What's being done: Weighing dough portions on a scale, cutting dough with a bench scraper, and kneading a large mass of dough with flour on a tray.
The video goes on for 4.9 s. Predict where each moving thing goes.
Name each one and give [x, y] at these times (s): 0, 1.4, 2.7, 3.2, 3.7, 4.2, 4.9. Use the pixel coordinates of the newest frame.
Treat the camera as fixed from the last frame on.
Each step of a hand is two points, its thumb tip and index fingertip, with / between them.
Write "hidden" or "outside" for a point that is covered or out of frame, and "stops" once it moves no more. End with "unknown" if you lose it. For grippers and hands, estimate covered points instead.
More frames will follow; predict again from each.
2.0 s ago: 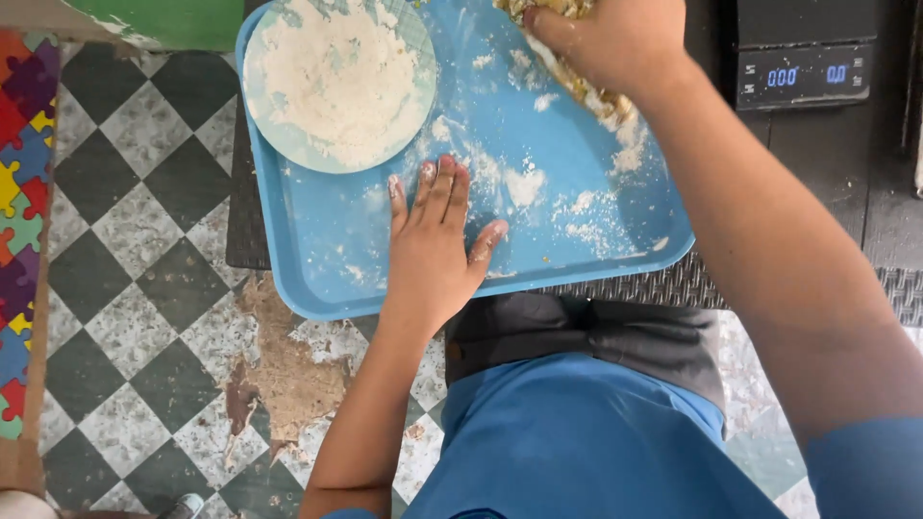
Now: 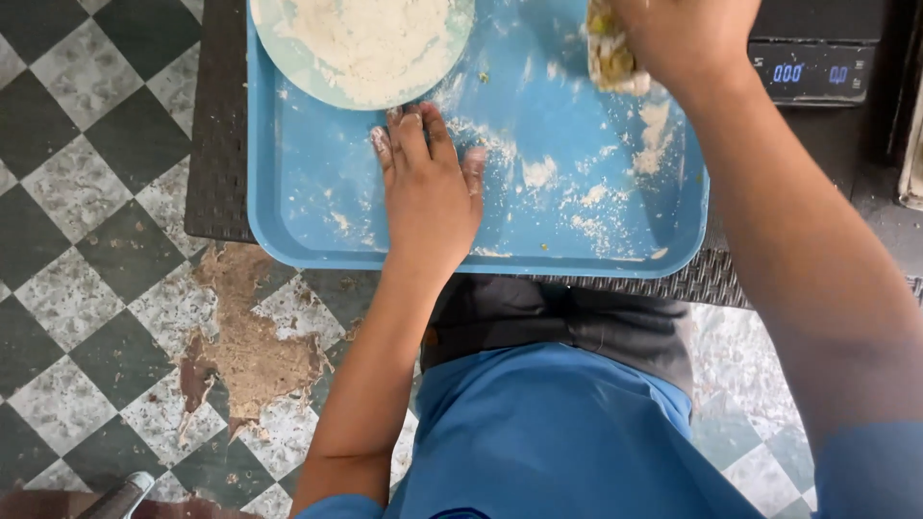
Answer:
yellow herb-flecked dough lump: [617, 43] [529, 128] [581, 91] [546, 45] [583, 54] [621, 64] [589, 30]
left hand: [482, 160]/[426, 113] [466, 146]/[453, 110] [480, 145]/[450, 98] [479, 135]/[443, 92] [490, 133]/[433, 86] [482, 137]/[435, 85] [478, 129]/[438, 85]
right hand: [611, 2]/outside [526, 124]/[540, 66] [523, 127]/[541, 41] [499, 56]/[531, 36] unknown

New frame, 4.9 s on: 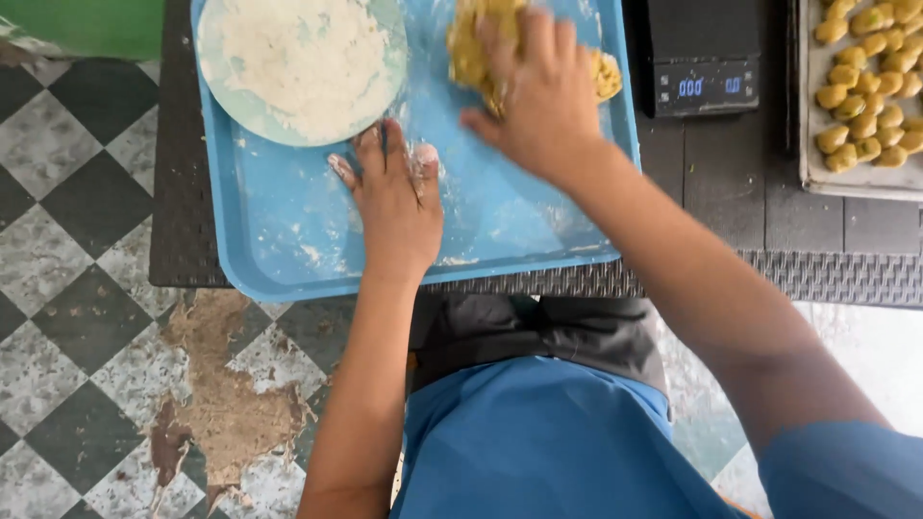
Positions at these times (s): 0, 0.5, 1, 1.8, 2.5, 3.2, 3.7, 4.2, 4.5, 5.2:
yellow herb-flecked dough lump: [519, 58] [540, 112] [531, 124] [533, 114] [544, 125] [603, 132] stops
left hand: [429, 152]/[390, 116] [495, 152]/[483, 82] [495, 160]/[495, 105] [533, 168]/[580, 134] [555, 168]/[526, 103] [513, 96]/[534, 100] [565, 122]/[578, 64] [587, 42]/outside [581, 11]/outside outside
right hand: [473, 103]/[487, 16] [527, 182]/[510, 154] [544, 174]/[558, 100] [729, 46]/[631, 32] [780, 43]/[668, 20] [741, 59]/[608, 47] outside outside outside [631, 72]/[526, 42]

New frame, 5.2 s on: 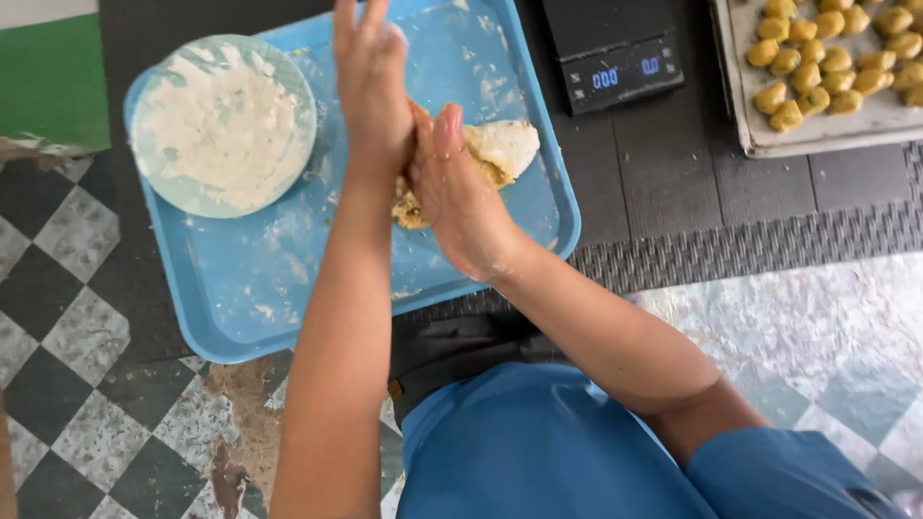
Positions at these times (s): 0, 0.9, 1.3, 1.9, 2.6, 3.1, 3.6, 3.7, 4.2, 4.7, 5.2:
left hand: [389, 29]/outside [366, 101]/[391, 75] [417, 113]/[437, 74] [366, 78]/[379, 96] [374, 47]/[373, 41] [415, 73]/[385, 19] [368, 52]/[394, 52] [366, 51]/[390, 61] [412, 113]/[422, 149] [396, 153]/[429, 121] [408, 133]/[410, 88]
right hand: [455, 113]/[385, 91] [407, 117]/[426, 105] [426, 138]/[397, 114] [484, 49]/[394, 37] [446, 111]/[367, 74] [471, 50]/[403, 84] [564, 94]/[408, 99] [579, 83]/[440, 68] [579, 55]/outside [608, 43]/outside [573, 37]/outside

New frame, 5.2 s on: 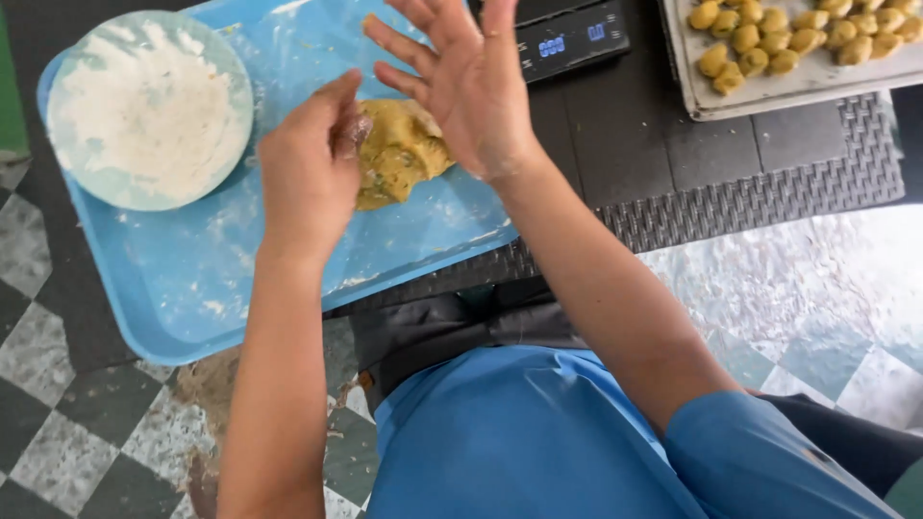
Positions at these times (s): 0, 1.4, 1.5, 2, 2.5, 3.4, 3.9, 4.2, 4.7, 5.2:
left hand: [355, 121]/[353, 74] [337, 46]/[349, 39] [355, 70]/[359, 55] [379, 116]/[385, 108] [394, 119]/[338, 55] [325, 19]/outside [330, 31]/[313, 73] [385, 93]/[383, 57] [297, 77]/[319, 101] [329, 88]/[331, 120]
right hand: [506, 12]/outside [364, 127]/[347, 114] [390, 134]/[365, 93] [356, 53]/[363, 93] [386, 118]/[333, 87] [422, 117]/[321, 70] [484, 97]/[351, 115] [491, 56]/[355, 103] [502, 39]/[365, 67] [536, 136]/[513, 93]

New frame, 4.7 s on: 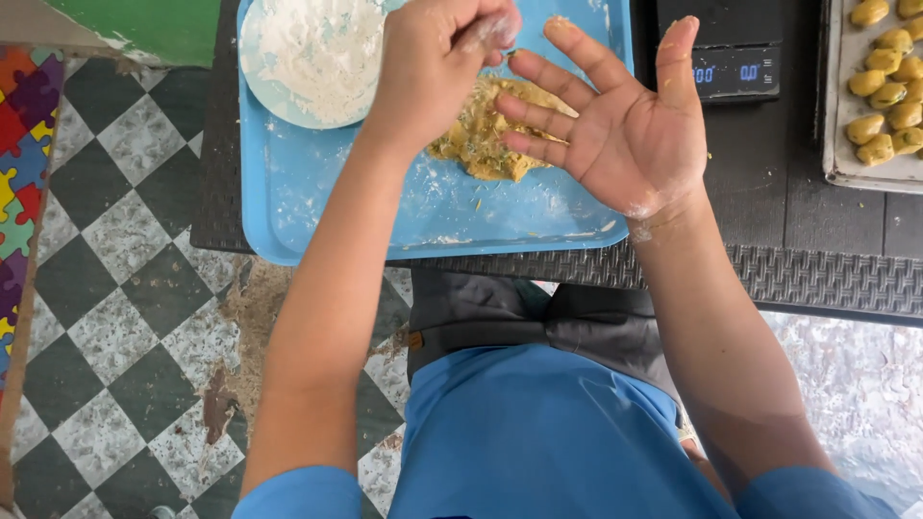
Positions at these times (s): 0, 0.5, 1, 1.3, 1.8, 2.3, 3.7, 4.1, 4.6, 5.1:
yellow herb-flecked dough lump: [499, 130] [499, 130] [499, 130] [499, 130] [511, 114] [436, 95] [506, 120] [507, 114] [514, 89] [468, 88]
left hand: [494, 20]/[506, 46] [505, 42]/[490, 74] [537, 102]/[508, 117] [534, 110]/[530, 115] [476, 168]/[459, 103] [427, 146]/[387, 61] [523, 190]/[504, 138] [476, 193]/[450, 91] [494, 185]/[473, 116] [513, 203]/[500, 147]
right hand: [694, 30]/[551, 29] [683, 134]/[667, 91] [734, 148]/[720, 144] [596, 138]/[625, 131] [578, 148]/[565, 75] [433, 134]/[446, 87] [490, 30]/[502, 23] [532, 113]/[547, 64] [579, 29]/[521, 45] [437, 75]/[474, 82]

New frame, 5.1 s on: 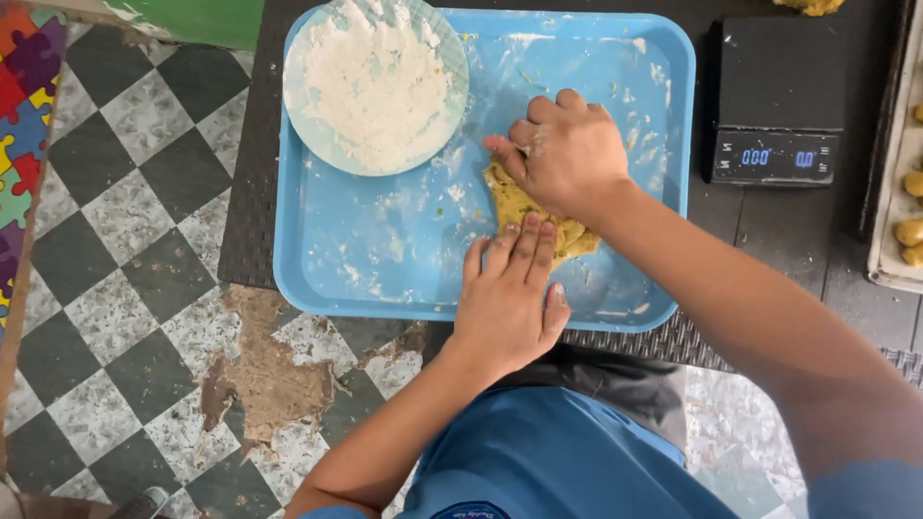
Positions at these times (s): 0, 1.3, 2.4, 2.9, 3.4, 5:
yellow herb-flecked dough lump: [542, 205] [589, 191] [625, 268] [625, 268] [582, 209] [633, 110]
left hand: [558, 286]/[550, 227] [566, 261]/[564, 196] [504, 215]/[531, 201] [551, 171]/[600, 82] [562, 256]/[557, 130] [619, 120]/[567, 68]
right hand: [489, 141]/[524, 146] [566, 283]/[583, 199] [630, 224]/[603, 249] [796, 231]/[607, 170] [571, 263]/[579, 127] unknown

